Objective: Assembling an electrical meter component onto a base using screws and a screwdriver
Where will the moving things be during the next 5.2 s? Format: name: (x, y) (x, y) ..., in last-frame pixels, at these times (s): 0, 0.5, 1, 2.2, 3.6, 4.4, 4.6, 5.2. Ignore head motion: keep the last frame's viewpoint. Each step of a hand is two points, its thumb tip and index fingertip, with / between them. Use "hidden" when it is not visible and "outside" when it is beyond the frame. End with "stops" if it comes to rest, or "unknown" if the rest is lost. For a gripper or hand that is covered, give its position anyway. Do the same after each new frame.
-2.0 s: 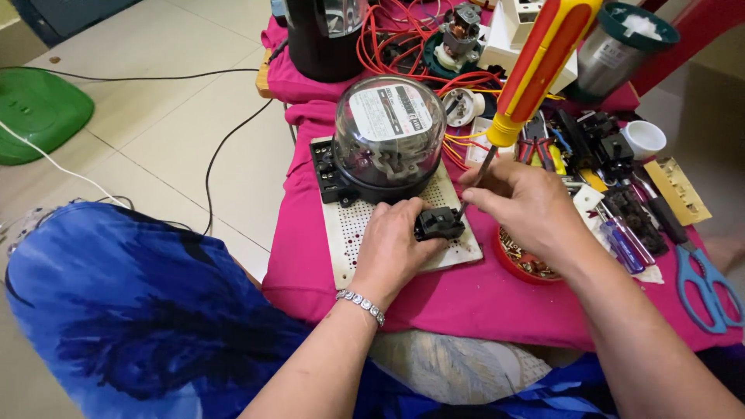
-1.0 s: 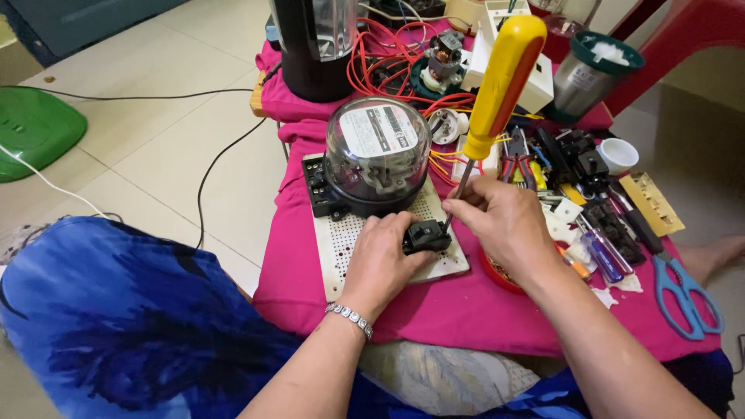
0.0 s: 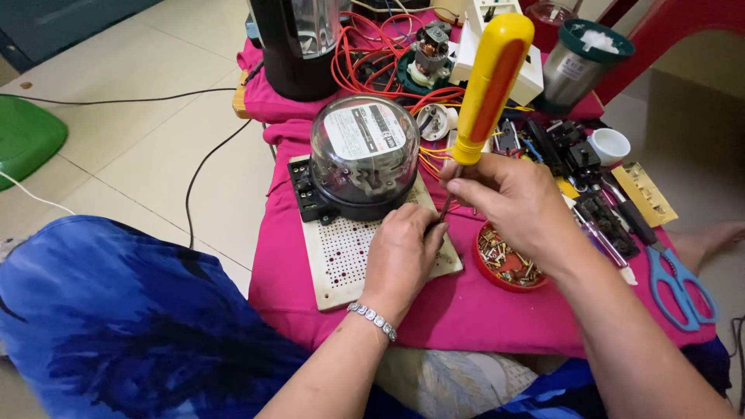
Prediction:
left hand: (444, 229)/(438, 226) (449, 226)/(444, 224) (444, 230)/(442, 227) (442, 233)/(441, 214) (444, 223)/(448, 206) (426, 258)/(426, 214) stops
right hand: (454, 190)/(449, 183) (437, 191)/(443, 190) (460, 181)/(451, 148) (452, 183)/(450, 147) (465, 184)/(466, 151) (467, 179)/(465, 140) (466, 178)/(464, 138) (465, 173)/(468, 151)

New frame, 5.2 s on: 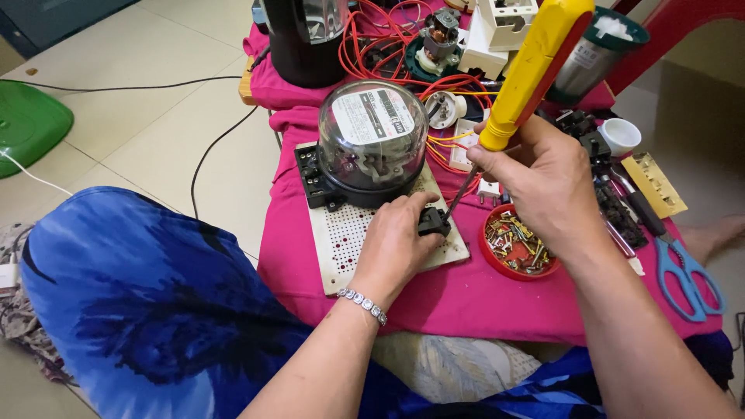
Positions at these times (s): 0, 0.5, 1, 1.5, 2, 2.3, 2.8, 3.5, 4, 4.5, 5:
yellow and red screwdriver: (495, 137) (531, 112) (647, 148) (608, 163) (601, 177) (636, 171) (580, 179) (564, 180) stops
small metal screw: (445, 220) (469, 201) (482, 195) (445, 216) (472, 210) hidden hidden hidden hidden hidden hidden
left hand: (436, 240)/(434, 200) (433, 240)/(433, 201) (446, 230)/(439, 192) (465, 220)/(464, 202) (468, 219)/(465, 210) (459, 208)/(452, 202) (469, 226)/(470, 217) (473, 225)/(473, 218) (481, 234)/(478, 216) (455, 219)/(451, 192) (427, 236)/(426, 193)
right hand: (479, 155)/(482, 134) (513, 134)/(523, 104) (621, 147)/(617, 150) (587, 162)/(580, 165) (581, 175)/(573, 178) (612, 171)/(612, 173) (578, 194)/(596, 183) (525, 209)/(524, 208) (516, 229)/(512, 227) (548, 240)/(545, 232) (522, 258)/(519, 253)

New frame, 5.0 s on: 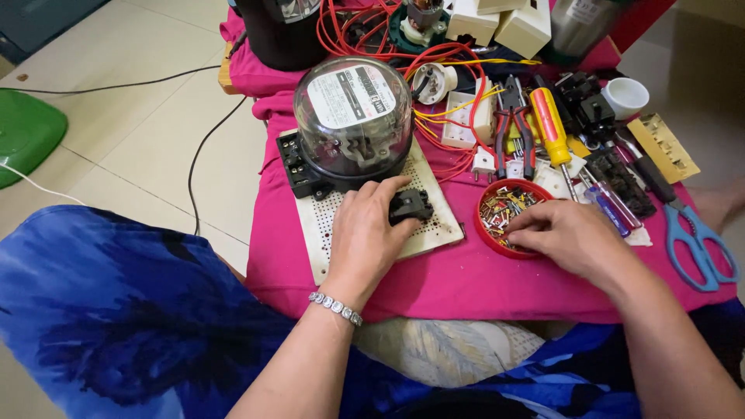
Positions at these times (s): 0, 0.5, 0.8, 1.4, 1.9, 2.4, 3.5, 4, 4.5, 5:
right hand: (515, 241)/(513, 234) (469, 230)/(461, 222) (474, 210)/(471, 197) (550, 198)/(543, 190) (578, 228)/(557, 229) (580, 243)/(534, 252) (577, 232)/(536, 234) (561, 239)/(525, 238) (540, 234)/(527, 229) (522, 249)/(525, 247)

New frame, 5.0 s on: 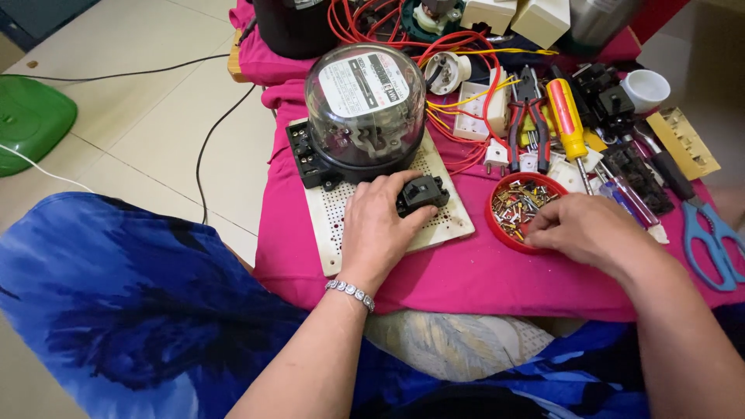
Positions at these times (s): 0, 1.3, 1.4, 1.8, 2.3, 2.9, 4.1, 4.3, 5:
small metal screw: hidden (540, 187) (542, 185) (552, 178) (456, 183) (448, 185) stops
right hand: (533, 242)/(536, 242) (549, 186)/(531, 167) (551, 185)/(534, 169) (558, 182)/(543, 164) (464, 189)/(463, 177) (462, 185)/(458, 175) (458, 195)/(445, 182) (455, 195)/(445, 182) (451, 187)/(450, 176)

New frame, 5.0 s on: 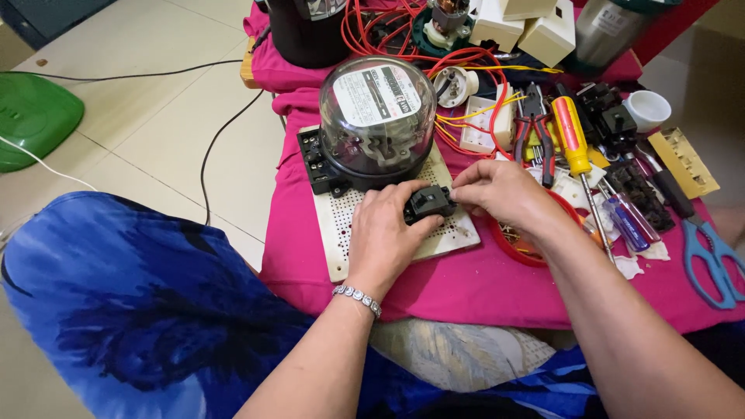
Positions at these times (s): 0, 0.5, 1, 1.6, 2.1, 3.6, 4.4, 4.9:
left hand: (440, 223)/(427, 184) (442, 226)/(428, 190) (440, 239)/(430, 192) (431, 237)/(415, 199) (429, 233)/(415, 200) (429, 234)/(414, 203) (430, 232)/(414, 202) (442, 235)/(427, 196)
right hand: (457, 196)/(456, 185) (467, 198)/(455, 187) (465, 202)/(452, 188) (467, 210)/(453, 192) (463, 230)/(452, 195) (459, 228)/(450, 195) (459, 231)/(450, 196) (518, 182)/(524, 169)

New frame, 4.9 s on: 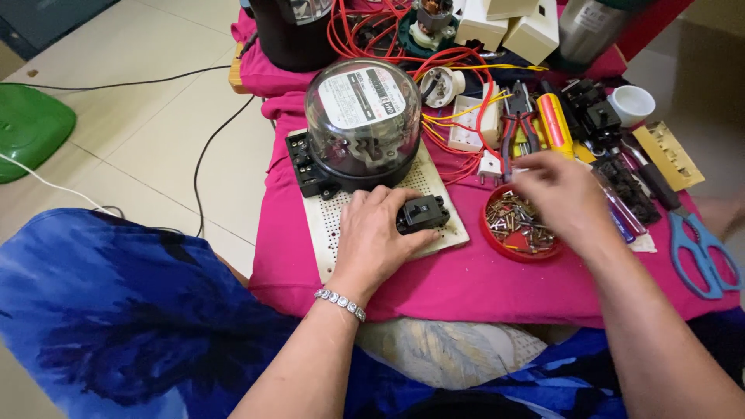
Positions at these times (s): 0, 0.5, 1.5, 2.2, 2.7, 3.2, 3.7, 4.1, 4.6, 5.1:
yellow and red screwdriver: (563, 151) (569, 159) (576, 99) (531, 101) (500, 96) (481, 100) (478, 100) (480, 102) (479, 104) (493, 107)
right hand: (509, 182)/(515, 169) (570, 182)/(583, 184) (524, 145)/(539, 124) (483, 156)/(495, 129) (464, 153)/(471, 128) (456, 157)/(461, 137) (451, 158)/(458, 135) (454, 159)/(459, 138) (452, 162)/(459, 131) (462, 169)/(464, 159)

